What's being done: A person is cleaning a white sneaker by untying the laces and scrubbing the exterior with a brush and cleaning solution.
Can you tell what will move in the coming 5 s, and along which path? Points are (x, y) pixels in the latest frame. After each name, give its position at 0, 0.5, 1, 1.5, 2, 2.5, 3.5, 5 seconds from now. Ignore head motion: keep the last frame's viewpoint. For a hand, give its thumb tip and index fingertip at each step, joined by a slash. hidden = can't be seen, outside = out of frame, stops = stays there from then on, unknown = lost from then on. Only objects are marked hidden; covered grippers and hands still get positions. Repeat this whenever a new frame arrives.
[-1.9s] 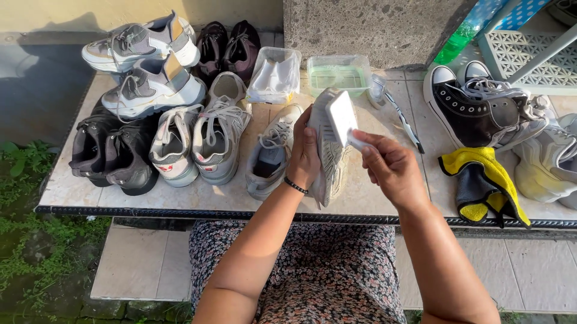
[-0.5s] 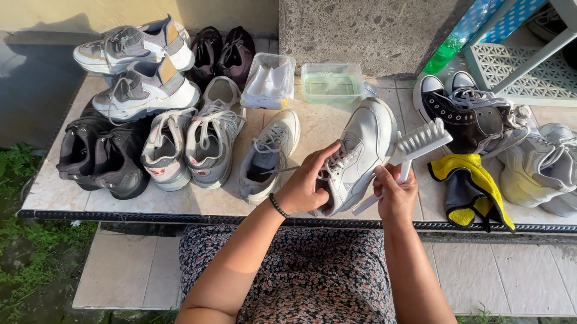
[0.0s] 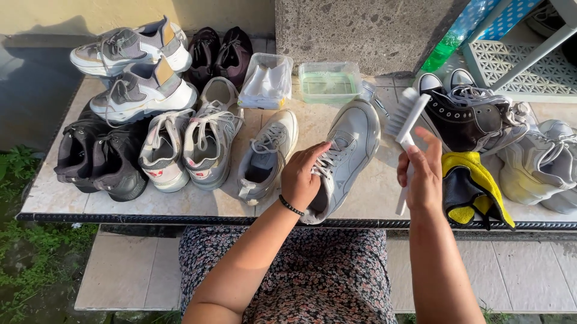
white sneaker: (342, 160) (325, 153) (329, 160) (330, 173) (331, 177) (333, 177) (334, 174) (326, 133)
white scrub brush: (407, 140) (352, 211) (356, 181) (359, 172) (372, 166) (370, 166) (375, 164) (345, 199)
left hand: (311, 167)/(331, 144) (299, 159)/(310, 133) (309, 165)/(321, 141) (319, 164)/(325, 143) (319, 163)/(320, 154) (336, 174)/(334, 175) (331, 170)/(331, 161) (308, 166)/(301, 148)
right hand: (413, 147)/(416, 134) (364, 215)/(352, 210) (366, 190)/(358, 181) (333, 187)/(354, 189) (349, 183)/(362, 185) (345, 183)/(360, 185) (378, 174)/(377, 160) (354, 215)/(345, 197)

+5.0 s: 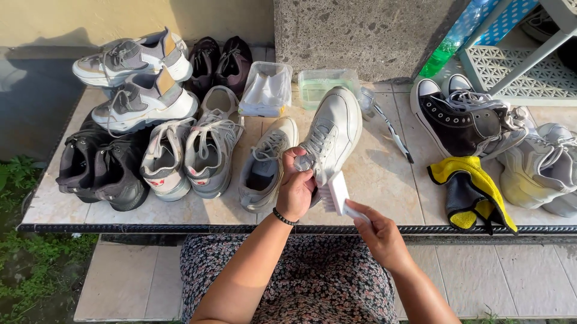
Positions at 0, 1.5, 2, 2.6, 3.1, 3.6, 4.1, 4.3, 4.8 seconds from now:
white sneaker: (328, 140) (315, 138) (320, 134) (338, 176) (338, 178) (342, 182) (348, 187) (343, 190) (336, 198)
white scrub brush: (347, 205) (359, 211) (331, 236) (373, 194) (402, 183) (372, 195) (437, 181) (410, 193) (403, 202)
left hand: (310, 173)/(304, 155) (277, 153)/(278, 144) (291, 151)/(286, 148) (336, 201)/(339, 168) (335, 199)/(338, 167) (337, 199)/(340, 165) (338, 204)/(352, 197) (338, 209)/(338, 203) (324, 189)/(318, 180)
right hand: (356, 222)/(348, 203) (372, 227)/(361, 210) (342, 246)/(334, 232) (377, 200)/(381, 192) (403, 185)/(408, 180) (377, 198)/(378, 193) (425, 184)/(424, 189) (389, 198)/(400, 202) (400, 208)/(396, 206)

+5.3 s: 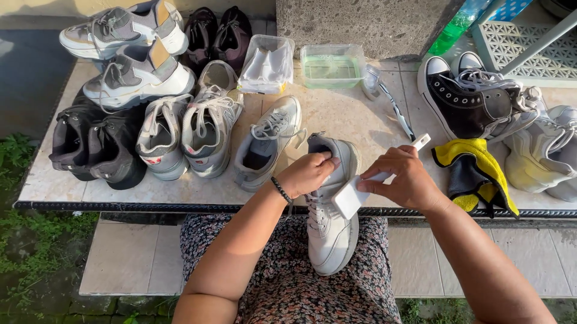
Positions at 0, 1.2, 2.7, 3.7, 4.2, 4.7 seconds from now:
white sneaker: (332, 203) (326, 200) (357, 196) (340, 158) (340, 164) (339, 163)
white scrub brush: (368, 184) (352, 196) (400, 129) (401, 145) (379, 176) (368, 141)
left hand: (335, 161)/(332, 174) (320, 151)/(331, 153) (353, 216)/(340, 219) (329, 181)/(322, 182) stops
right hand: (357, 189)/(364, 178) (334, 202)/(339, 195) (394, 131)/(397, 125) (407, 146)/(402, 139) (392, 181)/(383, 177) (377, 147)/(372, 141)

